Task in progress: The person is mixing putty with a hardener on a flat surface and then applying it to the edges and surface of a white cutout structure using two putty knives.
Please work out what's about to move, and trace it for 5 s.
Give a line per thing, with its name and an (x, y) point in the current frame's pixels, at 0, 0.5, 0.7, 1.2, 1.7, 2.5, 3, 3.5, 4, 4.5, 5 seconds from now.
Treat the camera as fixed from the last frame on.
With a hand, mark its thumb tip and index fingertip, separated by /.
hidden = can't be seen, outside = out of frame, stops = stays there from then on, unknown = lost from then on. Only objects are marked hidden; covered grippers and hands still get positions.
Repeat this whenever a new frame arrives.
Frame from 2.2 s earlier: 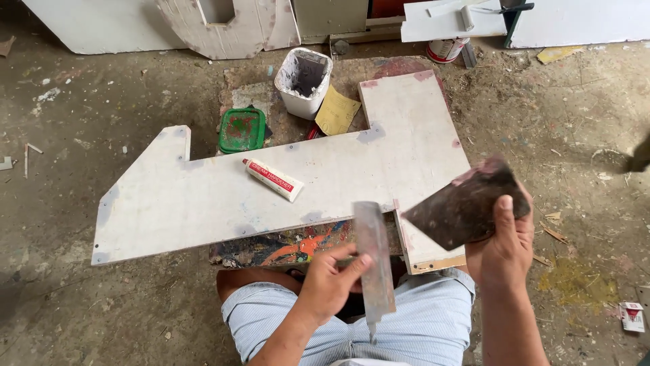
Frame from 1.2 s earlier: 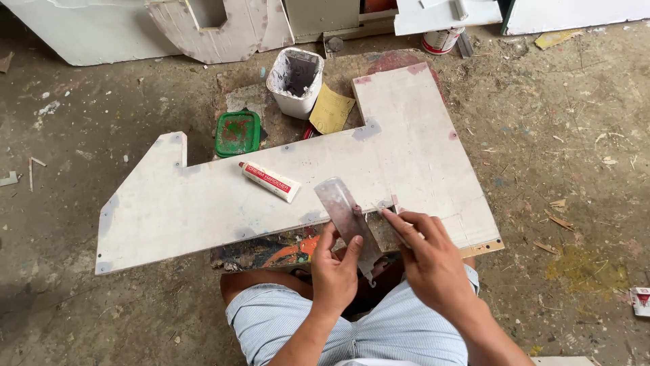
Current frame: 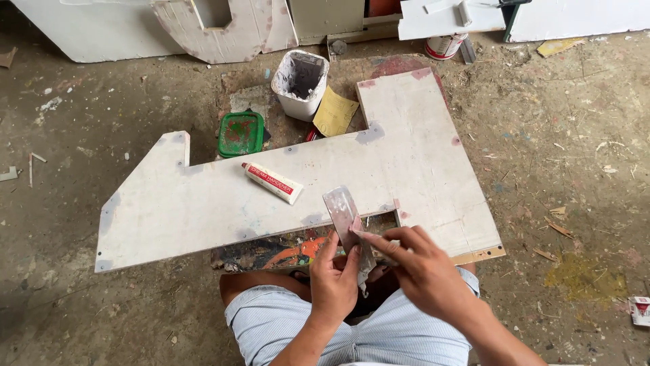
long narrow metal putty knife blade: (348, 230) (351, 232) (358, 244) (366, 253) (339, 245) (358, 272) (362, 274) (369, 255) (352, 246) (364, 243) (331, 225)
wide dark rectangular metal scraper: (381, 242) (388, 244) (414, 228) (411, 222) (429, 228) (400, 234) (406, 232) (383, 288) (428, 258) (411, 231) (427, 245)
left hand: (362, 248)/(360, 234) (360, 250)/(357, 234) (365, 256)/(357, 226) (367, 261)/(368, 229) (338, 248)/(357, 224) (365, 255)/(376, 265) (368, 252)/(385, 255) (367, 256)/(392, 256) (343, 244)/(348, 229) (362, 249)/(354, 244) (331, 234)/(327, 220)
right hand: (394, 260)/(369, 228) (393, 262)/(365, 237) (421, 253)/(387, 237) (421, 249)/(390, 242) (434, 239)/(424, 216) (412, 217)/(416, 218) (414, 221)/(426, 227) (391, 265)/(389, 263) (437, 243)/(432, 245) (426, 240)/(410, 230) (438, 237)/(428, 236)

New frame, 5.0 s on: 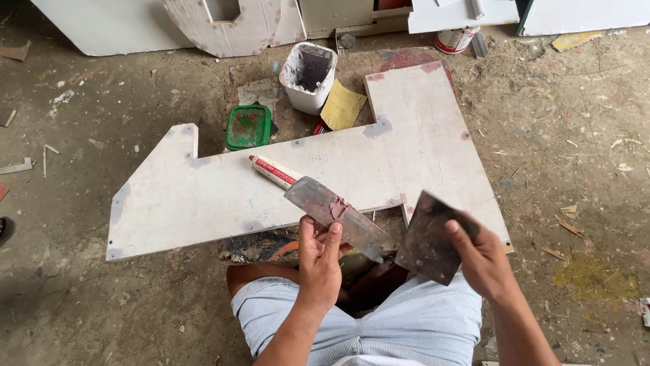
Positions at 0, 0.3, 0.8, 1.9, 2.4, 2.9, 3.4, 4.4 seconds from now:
long narrow metal putty knife blade: (338, 217) (368, 223) (387, 260) (361, 222) (355, 222) (355, 224) (357, 224) (379, 246)
wide dark rectangular metal scraper: (435, 239) (404, 255) (421, 237) (395, 237) (391, 236) (391, 240) (390, 237) (410, 213)
left hand: (338, 226)/(334, 212) (367, 236)/(371, 225) (386, 260)/(396, 253) (371, 236)/(370, 229) (367, 236)/(365, 228) (366, 238)/(364, 222) (368, 239)/(366, 222) (380, 254)/(379, 224)
right hand: (445, 230)/(435, 230) (412, 235)/(408, 222) (434, 216)/(432, 208) (399, 250)/(379, 215) (394, 252)/(375, 224) (397, 253)/(373, 226) (396, 254)/(374, 227) (422, 242)/(397, 235)

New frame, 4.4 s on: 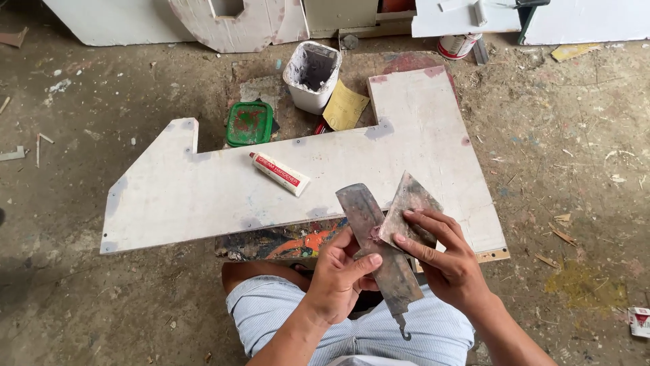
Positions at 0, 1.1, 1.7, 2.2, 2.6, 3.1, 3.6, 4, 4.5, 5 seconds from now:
long narrow metal putty knife blade: (379, 247) (357, 218) (363, 216) (374, 220) (391, 239) (380, 238) (363, 214) (375, 221) (393, 246) (372, 176)
wide dark rectangular metal scraper: (411, 216) (441, 225) (421, 278) (411, 249) (420, 252) (429, 237) (450, 257) (422, 273) (459, 280) (507, 295)
left hand: (380, 256)/(379, 226) (362, 235)/(352, 215) (363, 226)/(355, 217) (383, 236)/(384, 232) (398, 250)/(402, 248) (373, 232)/(379, 232) (361, 224)/(366, 227) (375, 231)/(380, 220) (383, 243)/(390, 235) (367, 173)/(365, 176)
right hand: (422, 245)/(398, 237) (473, 225)/(460, 208) (421, 250)/(400, 242) (421, 230)/(417, 218) (425, 228)/(421, 221) (443, 234)/(436, 214) (457, 238)/(449, 232) (424, 242)/(411, 233) (462, 242)/(455, 241) (510, 303)/(501, 275)

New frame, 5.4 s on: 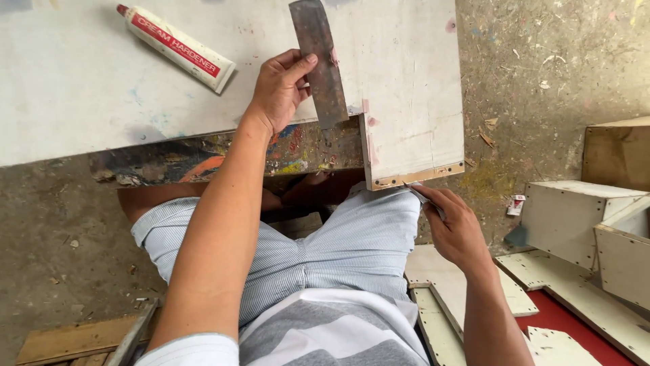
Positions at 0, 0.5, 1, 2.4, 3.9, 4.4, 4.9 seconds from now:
long narrow metal putty knife blade: (320, 63) (320, 62) (319, 61) (321, 60) (320, 63) (358, 114) (391, 142)
wide dark rectangular metal scraper: (427, 200) (414, 190) (412, 192) (413, 189) (430, 171) (475, 192) (432, 215)
left hand: (317, 60)/(314, 63) (317, 58)/(314, 61) (317, 58)/(312, 63) (319, 57)/(318, 59) (318, 57)/(316, 61) (352, 103)/(348, 112) (387, 132)/(384, 133)
right hand: (428, 205)/(412, 186) (413, 204)/(397, 178) (410, 214)/(399, 188) (409, 207)/(381, 182) (429, 199)/(396, 188) (478, 197)/(480, 172) (434, 198)/(415, 185)

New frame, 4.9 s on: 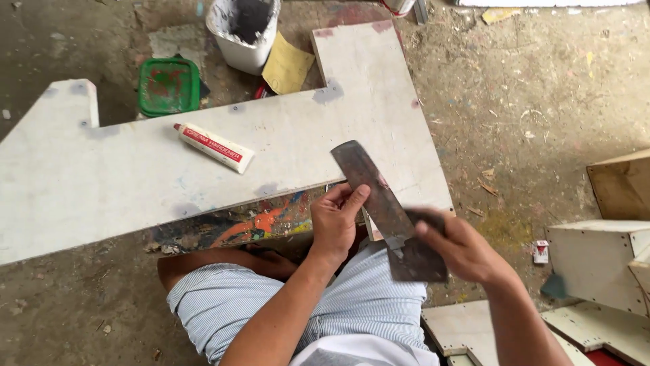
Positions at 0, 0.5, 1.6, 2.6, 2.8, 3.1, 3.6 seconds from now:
long narrow metal putty knife blade: (373, 192) (354, 183) (321, 145) stops
wide dark rectangular metal scraper: (417, 247) (407, 236) (402, 212) (398, 203) (405, 201) (416, 200) (405, 208)
left hand: (368, 184)/(367, 186) (353, 191)/(354, 201) (317, 138)/(314, 146) (319, 140)/(318, 145) stops
right hand: (415, 232)/(399, 225) (421, 214)/(416, 198) (412, 238)/(384, 241) (419, 235)/(382, 229) (422, 235)/(388, 228) (430, 230)/(398, 226) (425, 247)/(387, 234)

